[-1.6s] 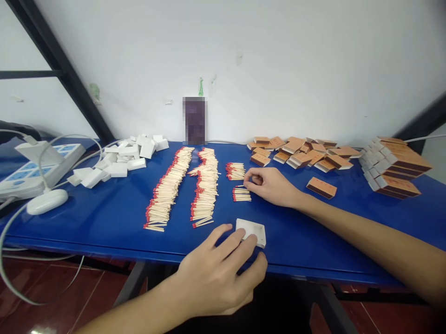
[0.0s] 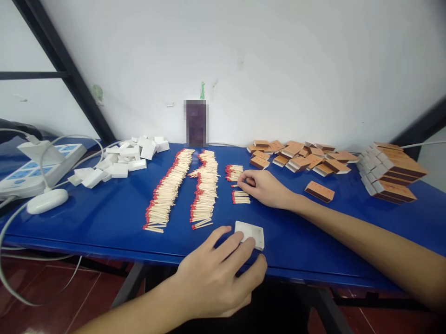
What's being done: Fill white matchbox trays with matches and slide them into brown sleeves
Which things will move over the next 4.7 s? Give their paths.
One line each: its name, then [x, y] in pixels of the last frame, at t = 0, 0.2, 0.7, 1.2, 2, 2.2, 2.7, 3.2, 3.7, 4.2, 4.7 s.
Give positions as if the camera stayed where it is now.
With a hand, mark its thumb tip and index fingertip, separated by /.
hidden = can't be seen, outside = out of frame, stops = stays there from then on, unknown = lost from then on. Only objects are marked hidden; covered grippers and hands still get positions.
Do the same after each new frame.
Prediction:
right hand: [241, 185]/[240, 189] [242, 187]/[242, 192] [241, 181]/[238, 183] [241, 182]/[238, 184] [236, 182]/[235, 184] [236, 181]/[235, 183] [236, 181]/[235, 185] [238, 179]/[239, 183] [236, 180]/[235, 184] [237, 185]/[240, 189] [237, 179]/[232, 183]

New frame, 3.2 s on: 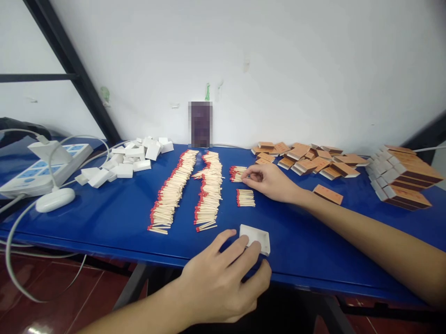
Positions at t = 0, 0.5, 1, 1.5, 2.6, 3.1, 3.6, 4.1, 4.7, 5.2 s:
right hand: [243, 181]/[243, 185] [241, 182]/[240, 186] [242, 187]/[245, 191] [242, 181]/[237, 185] [240, 183]/[241, 187] [240, 180]/[239, 185] [240, 181]/[238, 186] [240, 182]/[240, 187] [240, 185]/[242, 190] [245, 191]/[231, 189]

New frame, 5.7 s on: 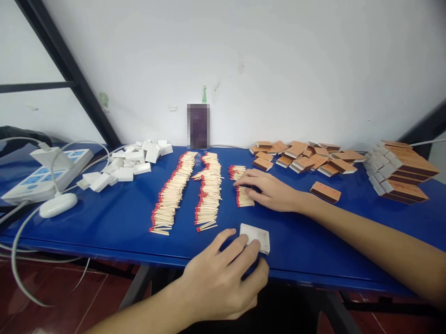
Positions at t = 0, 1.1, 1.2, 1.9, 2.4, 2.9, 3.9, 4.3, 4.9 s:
right hand: [247, 189]/[235, 188] [244, 198]/[243, 186] [244, 199]/[243, 186] [246, 202]/[243, 186] [244, 198]/[241, 186] [244, 199]/[240, 186] [245, 197]/[240, 187] stops

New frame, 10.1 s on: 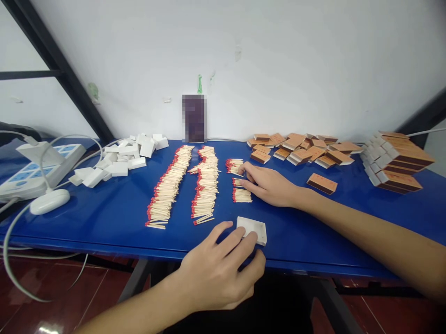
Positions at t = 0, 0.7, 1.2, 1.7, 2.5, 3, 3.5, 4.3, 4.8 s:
small bunch of red-tipped matches: [242, 191] [242, 191] [242, 191] [242, 191] [242, 191] [242, 191] [241, 193] [242, 200] [242, 200]
right hand: [241, 181]/[241, 179] [242, 182]/[243, 179] [242, 183]/[243, 179] [241, 180]/[241, 177] [239, 176]/[240, 175] [241, 178]/[243, 183] [239, 186]/[243, 187] [242, 206]/[242, 192] [241, 208]/[244, 195]

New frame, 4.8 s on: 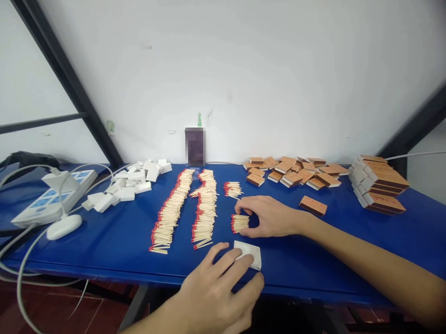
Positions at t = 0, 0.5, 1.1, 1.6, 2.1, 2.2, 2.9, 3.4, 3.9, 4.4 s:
right hand: [239, 231]/[242, 218] [242, 229]/[243, 223] [241, 197]/[240, 197] [235, 198]/[236, 202] [233, 198]/[234, 203] [235, 197]/[236, 202] [237, 198]/[238, 202] [237, 196]/[233, 200] stops

